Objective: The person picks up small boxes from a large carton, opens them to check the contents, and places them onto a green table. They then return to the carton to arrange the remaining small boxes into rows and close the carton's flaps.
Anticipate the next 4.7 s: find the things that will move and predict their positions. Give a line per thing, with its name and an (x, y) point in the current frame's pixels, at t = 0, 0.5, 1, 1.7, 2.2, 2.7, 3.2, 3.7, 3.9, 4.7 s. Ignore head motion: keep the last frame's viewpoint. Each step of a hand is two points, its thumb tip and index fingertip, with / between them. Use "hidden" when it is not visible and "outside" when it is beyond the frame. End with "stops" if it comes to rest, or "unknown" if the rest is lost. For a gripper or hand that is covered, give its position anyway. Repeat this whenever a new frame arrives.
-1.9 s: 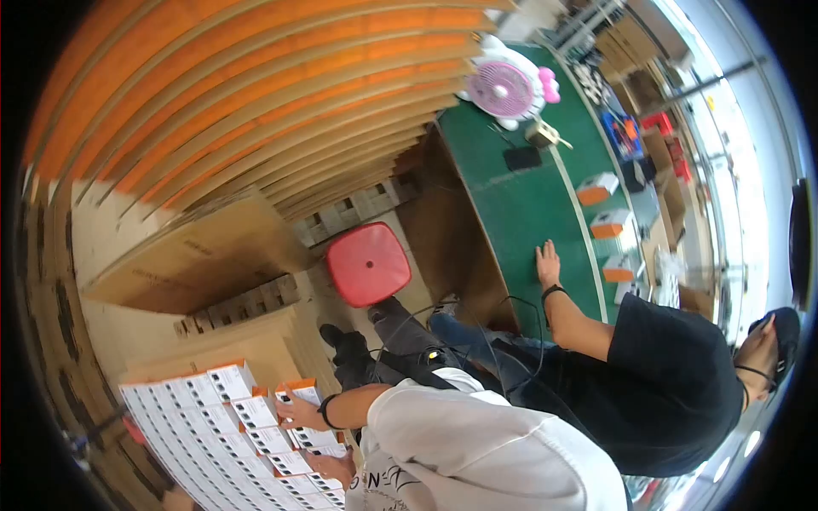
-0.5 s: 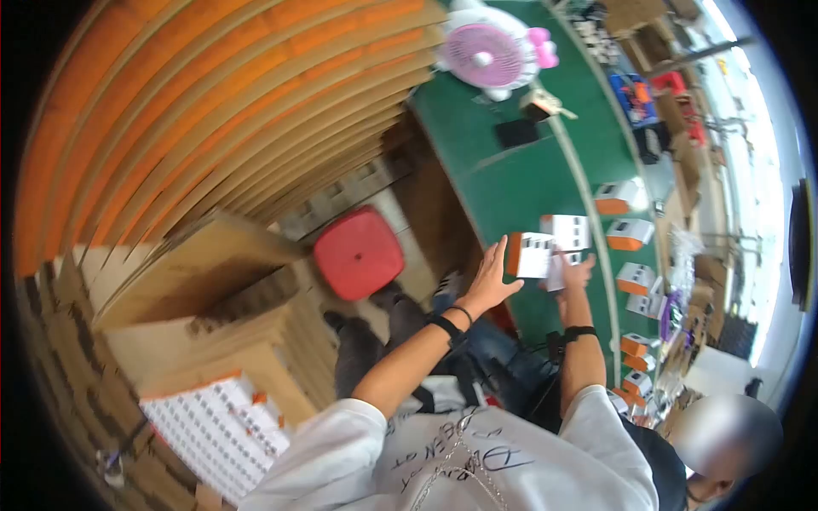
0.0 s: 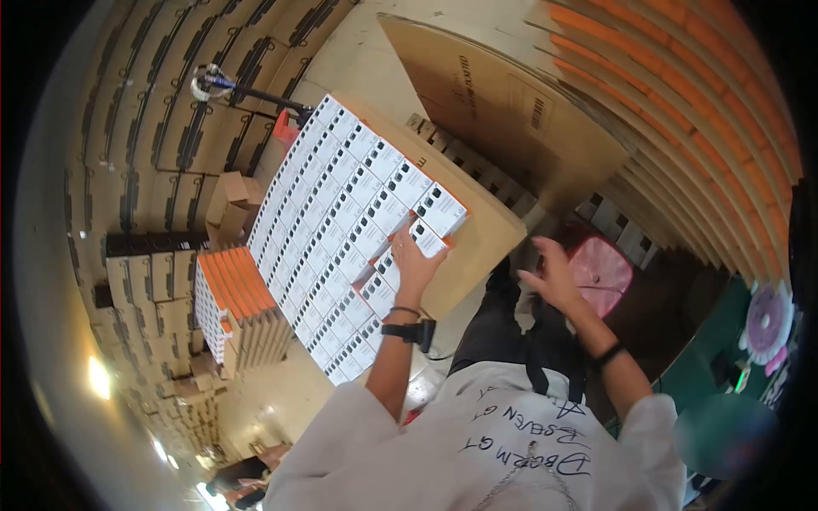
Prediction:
small white and orange box: (423, 239) (469, 277) (579, 359) (643, 322) (694, 428) (689, 436) (689, 436) (689, 436) (689, 436) hidden
small white and orange box: (441, 210) (441, 210) (441, 210) (441, 210) (441, 210) (441, 210) (493, 220) (637, 369) (656, 402) (700, 410)
left hand: (443, 248)/(407, 223) (458, 304)/(451, 245) (580, 355)/(614, 336) (654, 301)/(653, 287) (557, 233)/(557, 228) (449, 241)/(412, 215) (485, 258)/(471, 226) (613, 339)/(627, 323) (650, 355)/(654, 346) (668, 373)/(677, 350)
right hand: (523, 273)/(537, 240) (469, 298)/(485, 237) (585, 397)/(638, 331) (649, 367)/(687, 356) (694, 415)/(693, 437) (540, 284)/(555, 250) (484, 252)/(513, 204) (596, 372)/(645, 323) (618, 390)/(662, 358) (650, 395)/(680, 392)

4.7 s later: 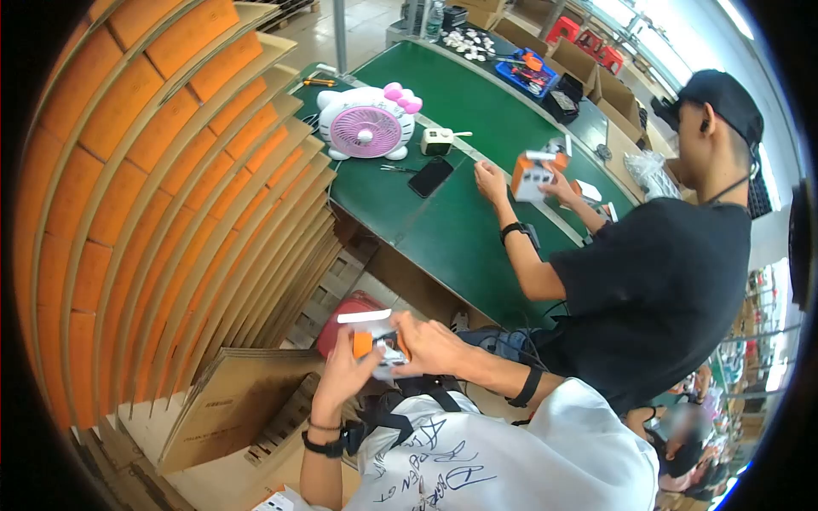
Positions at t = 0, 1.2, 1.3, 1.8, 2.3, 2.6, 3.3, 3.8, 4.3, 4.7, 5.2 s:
small white and orange box: (380, 344) hidden hidden hidden (508, 148) (508, 148) (508, 148) (508, 148) (508, 148) hidden hidden
pair of small white and orange boxes: hidden outside outside (318, 501) (320, 488) (316, 491) (292, 400) (505, 254) (503, 228) (506, 234) (509, 241)
pair of small white and orange boxes: hidden outside outside outside outside outside outside (376, 296) (477, 258) stops
left hand: (376, 348)/(359, 330) outside outside outside outside outside outside (390, 322)/(346, 298) (426, 273)/(401, 261) outside (443, 506)/outside
right hand: (398, 369)/(398, 322) outside outside (343, 484)/(310, 493) (342, 483)/(311, 490) (342, 479)/(304, 489) (320, 416)/(321, 369) (492, 250)/(533, 259) (503, 268)/(529, 265) (344, 452)/(317, 439) outside

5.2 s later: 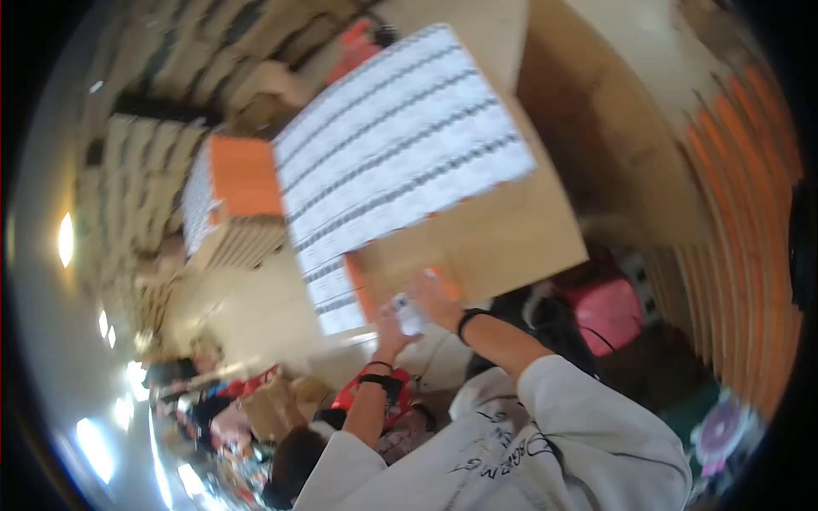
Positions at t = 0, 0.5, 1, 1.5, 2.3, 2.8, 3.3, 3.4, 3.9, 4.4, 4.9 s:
pair of small white and orange boxes: (417, 304) (509, 265) (637, 477) hidden hidden hidden hidden hidden hidden hidden hidden
small white and orange box: hidden hidden hidden (411, 211) (429, 242) (612, 365) (626, 400) (634, 401) (681, 421) (651, 462) (651, 462)
small white and orange box: hidden hidden hidden (438, 192) (438, 192) (438, 192) (438, 192) (438, 192) (438, 192) (443, 187) (456, 226)
left hand: (421, 337)/(390, 298) (482, 293)/(491, 242) (590, 271)/(599, 231) (418, 231)/(382, 217) (435, 270)/(424, 214) (596, 359)/(626, 329) (667, 336)/(657, 327) (660, 350)/(665, 324) (672, 328)/(671, 317) (479, 202)/(444, 173) (474, 245)/(434, 208)
right hand: (412, 299)/(410, 293) (502, 268)/(506, 242) (638, 460)/(614, 494) (648, 443)/(645, 467) (517, 284)/(537, 255) (600, 389)/(660, 319) (606, 434)/(651, 398) (615, 429)/(658, 398) (673, 428)/(672, 444) (661, 394)/(676, 410) (586, 293)/(611, 273)

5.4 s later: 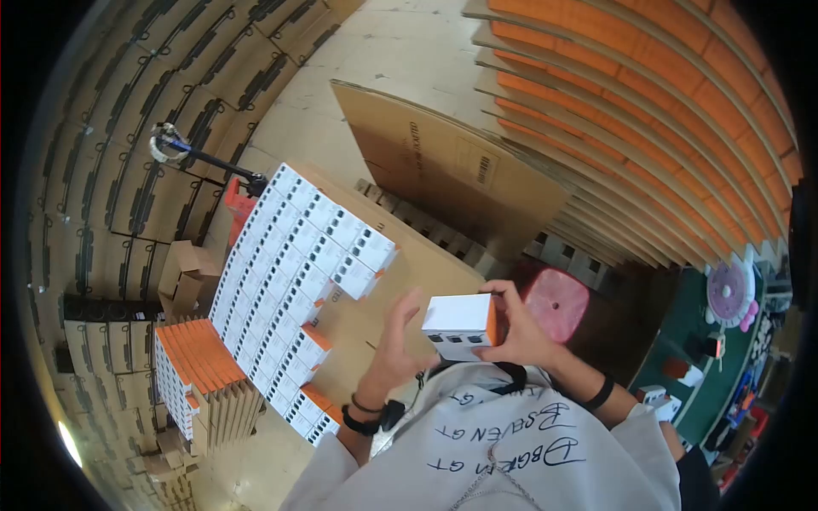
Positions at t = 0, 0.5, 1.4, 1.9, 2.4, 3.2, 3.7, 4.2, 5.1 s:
small white and orange box: (460, 326) (524, 354) (525, 323) (663, 331) hidden hidden hidden hidden hidden
bunch of four white and orange boxes: (304, 409) (304, 409) (304, 409) (304, 409) (304, 409) (306, 422) (368, 338) (417, 312) (645, 349)
left hand: (447, 358)/(416, 291) (525, 368)/(537, 328) (531, 286)/(531, 282) (578, 291)/(576, 280) (324, 402)/(304, 420) (314, 428)/(309, 433) (372, 353)/(357, 354) (389, 320)/(372, 325) (620, 322)/(627, 301)
right hand: (477, 351)/(482, 291) (550, 384)/(565, 309) (559, 380)/(563, 338) (660, 335)/(672, 354) (659, 322)/(677, 325) (327, 423)/(329, 401) (396, 335)/(399, 307) (419, 287)/(418, 264) (633, 371)/(651, 370)

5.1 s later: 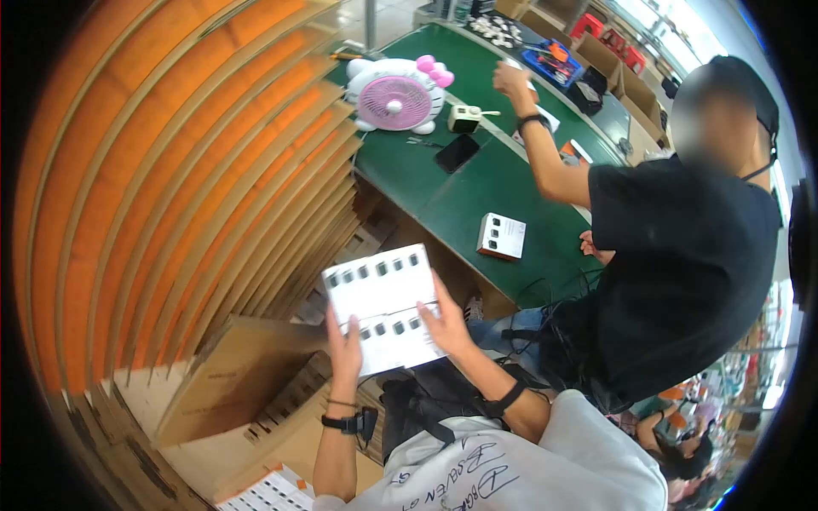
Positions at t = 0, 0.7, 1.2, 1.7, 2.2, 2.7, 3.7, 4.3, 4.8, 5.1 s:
bunch of four white and orange boxes: (383, 310) (515, 202) (489, 238) hidden hidden hidden hidden hidden hidden hidden
small white and orange box: hidden hidden hidden (278, 487) outside (333, 488) (437, 201) (432, 206) stops
small white and orange box: hidden hidden hidden (305, 490) (311, 468) (311, 468) (311, 468) (304, 463) (320, 467) (337, 462)
left hand: (355, 320)/(337, 301) (496, 168)/(481, 159) (301, 442)/(296, 438) (308, 497)/(309, 500) outside (296, 486)/(284, 464) (294, 413)/(287, 403) (305, 450)/(293, 475) (326, 473)/(303, 446) (334, 463)/(320, 437)
right hand: (420, 308)/(432, 274) (544, 230)/(559, 224) (394, 324)/(394, 302) (279, 484)/(262, 478) outside/(284, 500) (354, 494)/(293, 453) (434, 206)/(458, 201) (389, 261)/(419, 232) (339, 480)/(284, 425) (352, 474)/(307, 409)

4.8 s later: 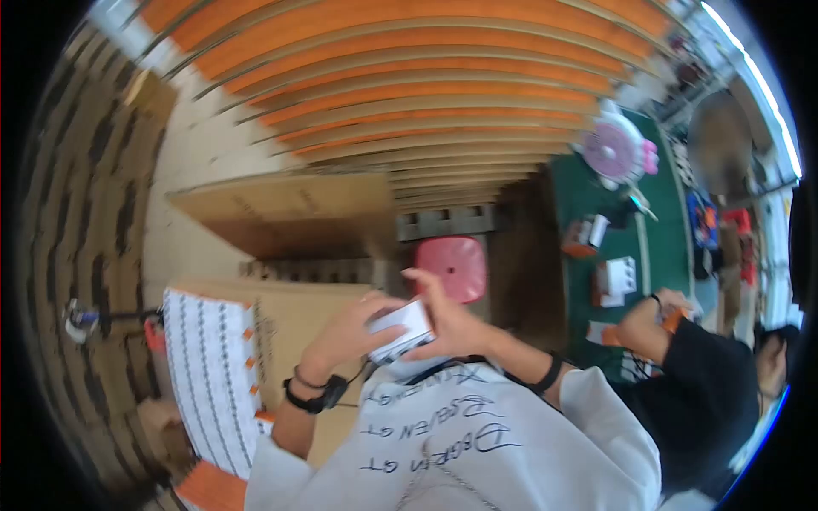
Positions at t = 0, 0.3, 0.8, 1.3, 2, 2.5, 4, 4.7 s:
small white and orange box: (401, 331) (429, 336) (432, 330) (514, 279) hidden hidden hidden hidden
small white and orange box: hidden hidden hidden hidden (242, 370) (252, 376) (413, 316) (532, 276)
left hand: (401, 340)/(401, 303) (425, 335)/(433, 305) (411, 259)/(402, 252) (454, 256)/(452, 250) (255, 365)/(241, 374) (284, 375)/(249, 380) (400, 299)/(401, 275) (518, 262)/(512, 244)
right hand: (408, 354)/(412, 271) (433, 356)/(446, 275) (442, 357)/(437, 315) (515, 295)/(544, 288) (499, 284)/(511, 263) (363, 325)/(355, 305) (414, 345)/(421, 283) (517, 308)/(548, 281)

